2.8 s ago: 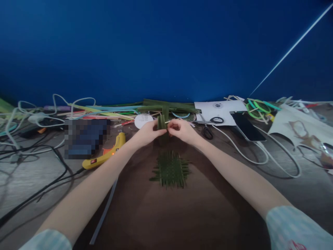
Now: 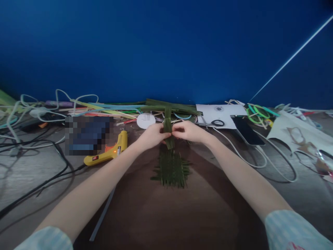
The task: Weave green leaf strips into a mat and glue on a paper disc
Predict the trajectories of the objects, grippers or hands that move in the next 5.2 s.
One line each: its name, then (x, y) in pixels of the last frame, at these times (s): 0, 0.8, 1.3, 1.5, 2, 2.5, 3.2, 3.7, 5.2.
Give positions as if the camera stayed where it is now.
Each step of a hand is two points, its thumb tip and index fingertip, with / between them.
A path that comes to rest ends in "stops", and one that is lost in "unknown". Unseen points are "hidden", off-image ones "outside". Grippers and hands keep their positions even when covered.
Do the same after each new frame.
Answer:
right hand: (174, 134)/(177, 137) (183, 134)/(186, 136) (175, 133)/(178, 137) (173, 134)/(175, 137) (177, 130)/(179, 132) (184, 134)/(187, 136) (173, 133)/(176, 136) (175, 133)/(177, 137) (176, 131)/(179, 134)

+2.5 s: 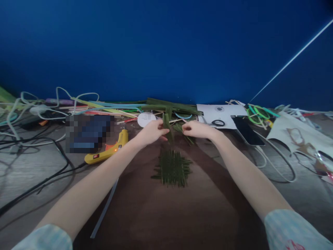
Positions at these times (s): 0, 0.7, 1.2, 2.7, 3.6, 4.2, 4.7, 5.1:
right hand: (185, 134)/(188, 135) (174, 132)/(177, 136) (176, 132)/(178, 136) (176, 130)/(179, 133) (180, 127)/(183, 131) (183, 131)/(185, 131) (174, 132)/(176, 135) (179, 130)/(180, 132)

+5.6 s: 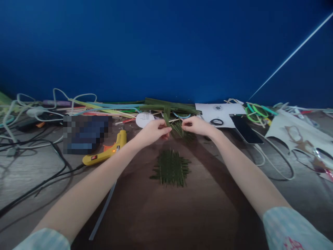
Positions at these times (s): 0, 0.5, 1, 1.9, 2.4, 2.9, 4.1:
left hand: (171, 129)/(168, 134) (170, 132)/(167, 135) (170, 134)/(168, 138) (169, 130)/(168, 137) (172, 130)/(169, 137) (168, 131)/(167, 137) (160, 128)/(165, 126)
right hand: (183, 128)/(185, 131) (176, 129)/(178, 131) (173, 132)/(176, 133) (173, 130)/(177, 133) (180, 125)/(182, 128) (180, 130)/(184, 130) (172, 126)/(167, 118)

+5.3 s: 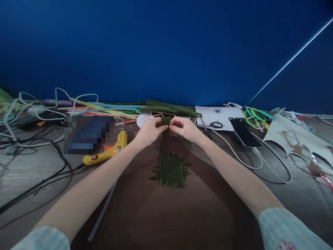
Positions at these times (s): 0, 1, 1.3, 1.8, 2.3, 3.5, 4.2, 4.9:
left hand: (167, 127)/(166, 129) (168, 129)/(164, 130) (169, 132)/(167, 133) (171, 132)/(172, 132) (168, 130)/(165, 132) (170, 130)/(169, 132) (168, 133)/(168, 135) (169, 131)/(167, 135)
right hand: (170, 128)/(172, 130) (179, 129)/(180, 130) (171, 131)/(173, 134) (174, 130)/(175, 131) (179, 132)/(180, 133) (177, 129)/(180, 131) (172, 132)/(174, 135) (179, 129)/(181, 131)

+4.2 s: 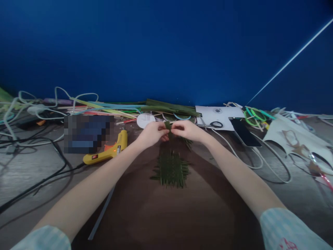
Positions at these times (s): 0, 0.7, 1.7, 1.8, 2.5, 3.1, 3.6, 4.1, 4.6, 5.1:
long green leaf piece: hidden hidden hidden hidden hidden hidden hidden hidden (182, 113) (166, 120)
left hand: (168, 132)/(168, 135) (170, 131)/(168, 135) (168, 135)/(168, 139) (169, 134)/(168, 139) (171, 131)/(168, 136) (168, 130)/(168, 136) (166, 131)/(169, 133) (165, 131)/(169, 133) (165, 130)/(168, 133) (167, 126)/(167, 125)
right hand: (172, 132)/(174, 134) (179, 128)/(182, 131) (174, 133)/(177, 136) (174, 133)/(177, 136) (179, 129)/(181, 131) (176, 129)/(179, 132) (178, 132)/(182, 133) (187, 121)/(186, 123) (193, 119)/(185, 114) (178, 126)/(170, 131)

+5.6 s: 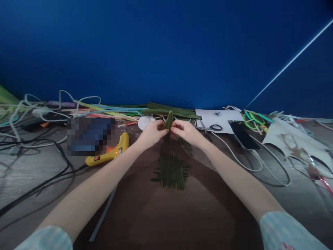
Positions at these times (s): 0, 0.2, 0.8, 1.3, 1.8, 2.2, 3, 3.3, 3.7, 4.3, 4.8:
left hand: (167, 131)/(167, 131) (169, 131)/(168, 131) (173, 131)/(174, 129) (169, 132)/(169, 131) (171, 136)/(171, 134) (171, 135)/(170, 135) (171, 128)/(169, 128) (169, 130)/(170, 130) (171, 134)/(169, 136) (173, 135)/(173, 136) (169, 127)/(168, 130)
right hand: (171, 129)/(173, 132) (172, 130)/(174, 133) (180, 127)/(181, 129) (181, 133)/(182, 134) (173, 133)/(176, 137) (173, 133)/(177, 137) (181, 132)/(184, 135) (182, 133)/(183, 133) (173, 133)/(175, 136) (178, 132)/(180, 134) (183, 135)/(185, 136)

